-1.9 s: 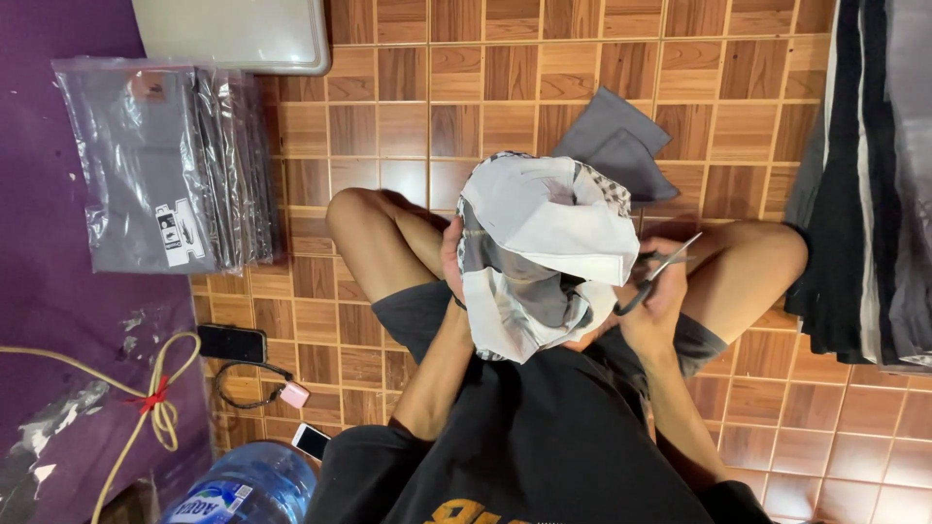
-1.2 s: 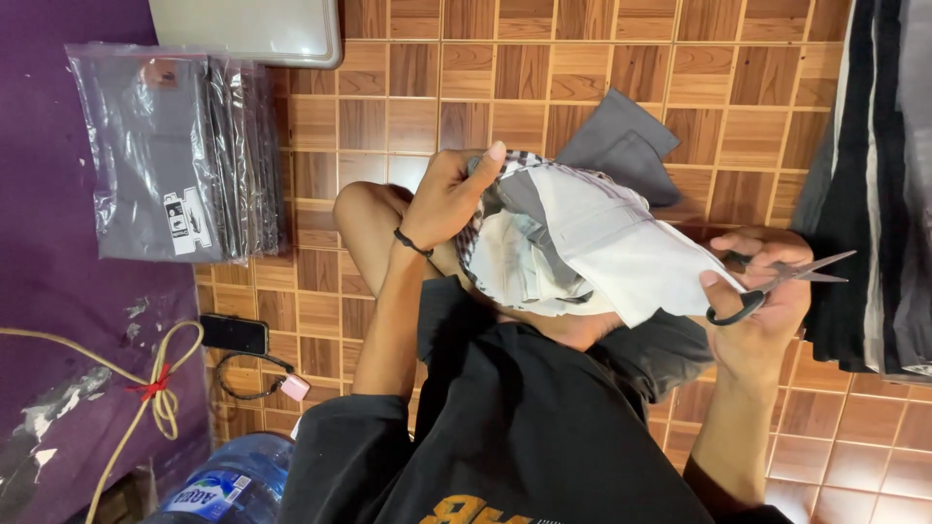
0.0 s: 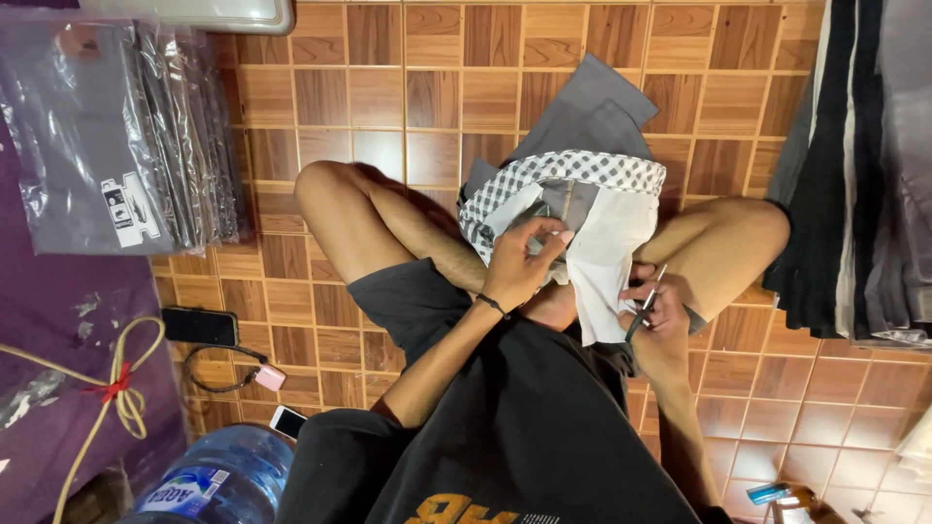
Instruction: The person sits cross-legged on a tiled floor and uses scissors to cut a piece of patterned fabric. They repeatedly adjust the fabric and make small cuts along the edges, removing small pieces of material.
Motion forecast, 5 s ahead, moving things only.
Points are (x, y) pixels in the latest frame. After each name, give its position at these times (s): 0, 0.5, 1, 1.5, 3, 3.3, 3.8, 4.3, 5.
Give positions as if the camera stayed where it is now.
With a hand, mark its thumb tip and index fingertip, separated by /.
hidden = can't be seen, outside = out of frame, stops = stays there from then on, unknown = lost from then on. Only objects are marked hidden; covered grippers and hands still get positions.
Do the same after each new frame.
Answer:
black-handled scissors: (648, 301) (675, 284) (646, 258) (680, 264) (725, 244) (765, 278) (585, 261) (598, 248) (586, 238)
grey trousers with white pockets and checkered waistband: (571, 204) (564, 199) (557, 167) (558, 175) (566, 192) (565, 190) (560, 189) stops
left hand: (571, 235)/(566, 229) (564, 236)/(567, 236) (595, 192)/(579, 182) (624, 228)/(633, 213) (563, 219)/(567, 215) (566, 221)/(571, 216) (572, 223)/(578, 217) (567, 220)/(571, 213) (566, 219)/(570, 209)
right hand: (620, 314)/(640, 293) (643, 282)/(669, 266) (609, 260)/(630, 244) (632, 249)/(689, 231) (678, 239)/(697, 224) (724, 274)/(722, 255) (553, 264)/(575, 294) (581, 241)/(578, 267) (572, 235)/(570, 258)

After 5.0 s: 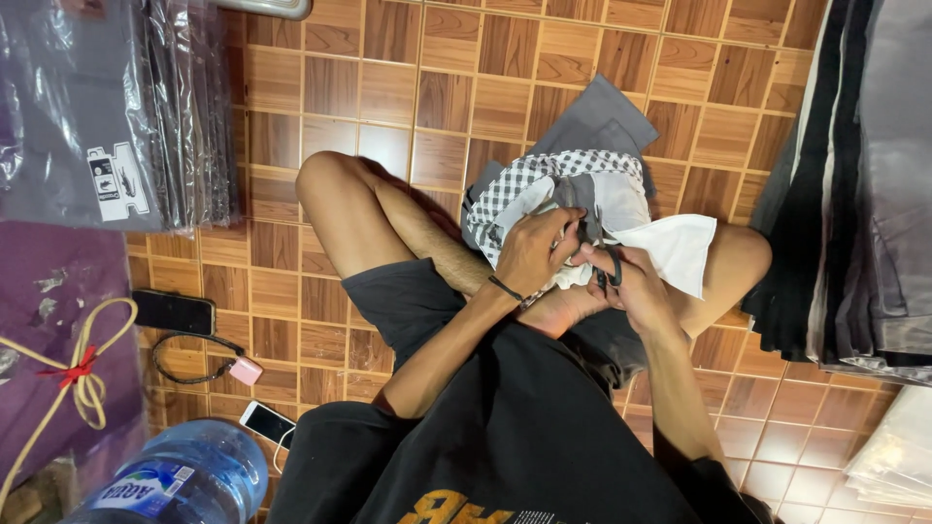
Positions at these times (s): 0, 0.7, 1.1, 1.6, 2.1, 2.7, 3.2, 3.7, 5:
black-handled scissors: (596, 247) (604, 261) (616, 275) (601, 275) (584, 289) (586, 241) stops
grey trousers with white pockets and checkered waistband: (571, 196) (570, 196) (567, 182) (567, 182) (581, 179) (568, 184) (562, 188) stops
left hand: (579, 228)/(583, 218) (574, 230)/(578, 224) (310, 270)/(333, 282) (416, 183)/(409, 169) (583, 114)/(579, 113) (563, 174)/(563, 180) (564, 197)/(562, 194) (568, 206)/(563, 202) (568, 197)/(565, 196)
right hand: (584, 244)/(578, 267) (594, 281)/(610, 259) (591, 298)/(600, 298) (577, 290)/(577, 280) (560, 295)/(561, 287) (570, 254)/(567, 262) (560, 247)/(565, 261) (561, 250)/(577, 262) (566, 246)/(584, 255)

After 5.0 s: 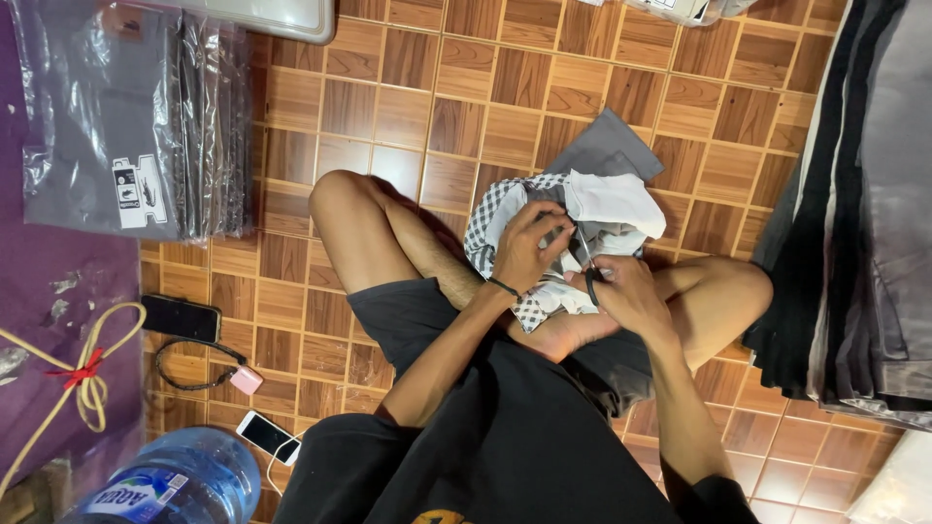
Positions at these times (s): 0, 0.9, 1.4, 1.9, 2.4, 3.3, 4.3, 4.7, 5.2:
black-handled scissors: (588, 268) (598, 251) (643, 262) (680, 193) (617, 314) (645, 264) (602, 284) (619, 284) (636, 295)
grey trousers with white pockets and checkered waistband: (565, 218) (564, 222) (564, 224) (565, 223) (569, 229) (558, 239) (560, 229) stops
left hand: (570, 226)/(568, 225) (567, 230)/(564, 227) (450, 240)/(465, 249) (335, 284)/(330, 270) (560, 281)/(573, 268) (482, 270)/(465, 276) (511, 289)/(527, 289) (586, 299)/(595, 247) (581, 254)/(576, 259)
right hand: (568, 274)/(585, 283) (580, 261)/(584, 271) (614, 268)/(611, 265) (649, 186)/(665, 174) (595, 329)/(592, 293) (612, 258)/(643, 228) (578, 280)/(612, 254) (598, 280)/(629, 257) (614, 287)/(624, 280)

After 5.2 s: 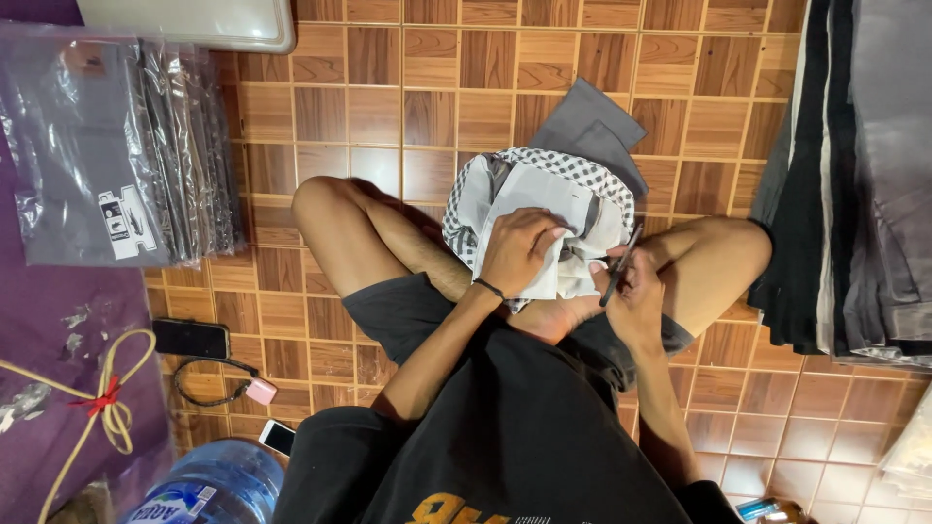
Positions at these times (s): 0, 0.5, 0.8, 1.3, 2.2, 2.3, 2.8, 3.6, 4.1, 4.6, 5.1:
black-handled scissors: (620, 266) (579, 267) (587, 269) (595, 273) (601, 270) (596, 272) (586, 273) (589, 273) (614, 260) (618, 258) (624, 255)
left hand: (562, 230)/(559, 237) (548, 222)/(550, 232) (548, 223)/(552, 230) (549, 227)/(553, 233) (555, 233)/(556, 234) (556, 234)/(557, 234) (555, 237)/(557, 235) (555, 235)/(557, 233) (556, 242)/(559, 241) (553, 256)/(559, 254) (553, 263)/(555, 261)
right hand: (597, 260)/(607, 252) (565, 278)/(587, 264) (570, 283)/(588, 277) (589, 280)/(600, 265) (587, 281)/(605, 267) (588, 289)/(600, 270) (581, 296)/(590, 271) (597, 297)/(601, 270) (609, 285)/(623, 270) (610, 275)/(631, 258) (618, 270)/(633, 254)

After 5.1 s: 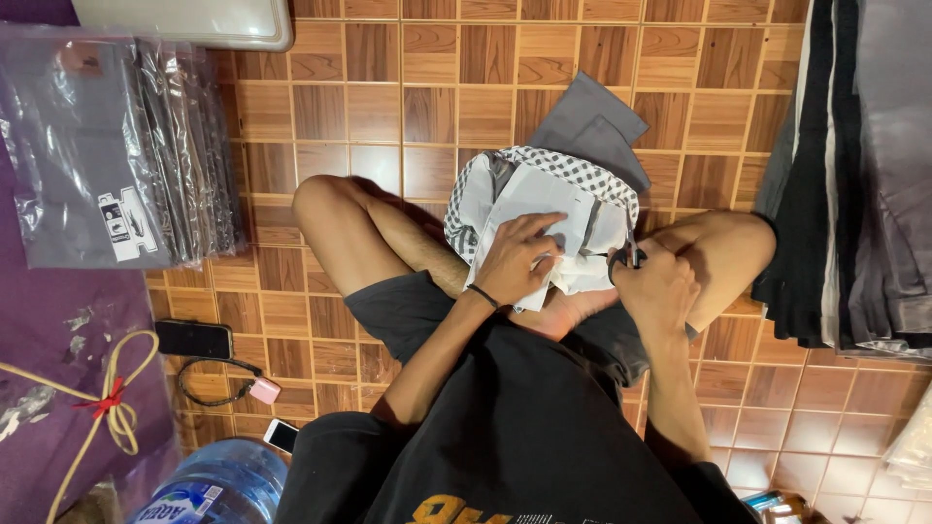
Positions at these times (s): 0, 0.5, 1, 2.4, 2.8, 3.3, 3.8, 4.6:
black-handled scissors: (629, 250) (620, 256) (598, 274) (606, 271) (607, 274) (612, 264) (610, 265) (651, 261)
right hand: (623, 265)/(638, 249) (607, 267)/(618, 259) (602, 261)/(582, 275) (583, 269)/(586, 288) (602, 259)/(589, 275) (618, 250)/(594, 271) (617, 251)/(592, 270) (635, 249)/(623, 263)

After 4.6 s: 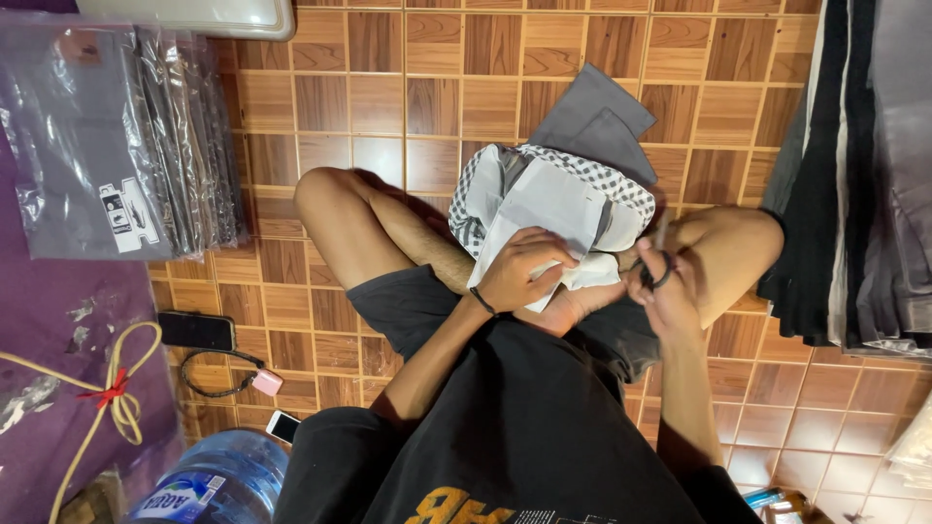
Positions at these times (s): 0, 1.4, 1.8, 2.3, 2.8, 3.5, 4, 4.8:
black-handled scissors: (657, 256) (553, 255) (628, 229) (777, 258) (681, 281) (753, 203) (617, 246) (621, 244)
grey trousers with white pockets and checkered waistband: (555, 198) (511, 133) (540, 177) (649, 213) (589, 257) (568, 230) (550, 229) (537, 222)
left hand: (567, 264)/(574, 267) (489, 189)/(448, 152) (577, 287)/(579, 265) (609, 322)/(618, 315) (540, 231)/(543, 193) (500, 195)/(489, 225) (494, 203)/(493, 218) (495, 215)/(479, 189)
right hand: (641, 244)/(628, 258) (526, 252)/(531, 239) (594, 224)/(594, 223) (638, 256)/(683, 215) (648, 242)/(682, 198) (697, 196)/(733, 177) (589, 257)/(610, 193) (586, 246)/(623, 203)

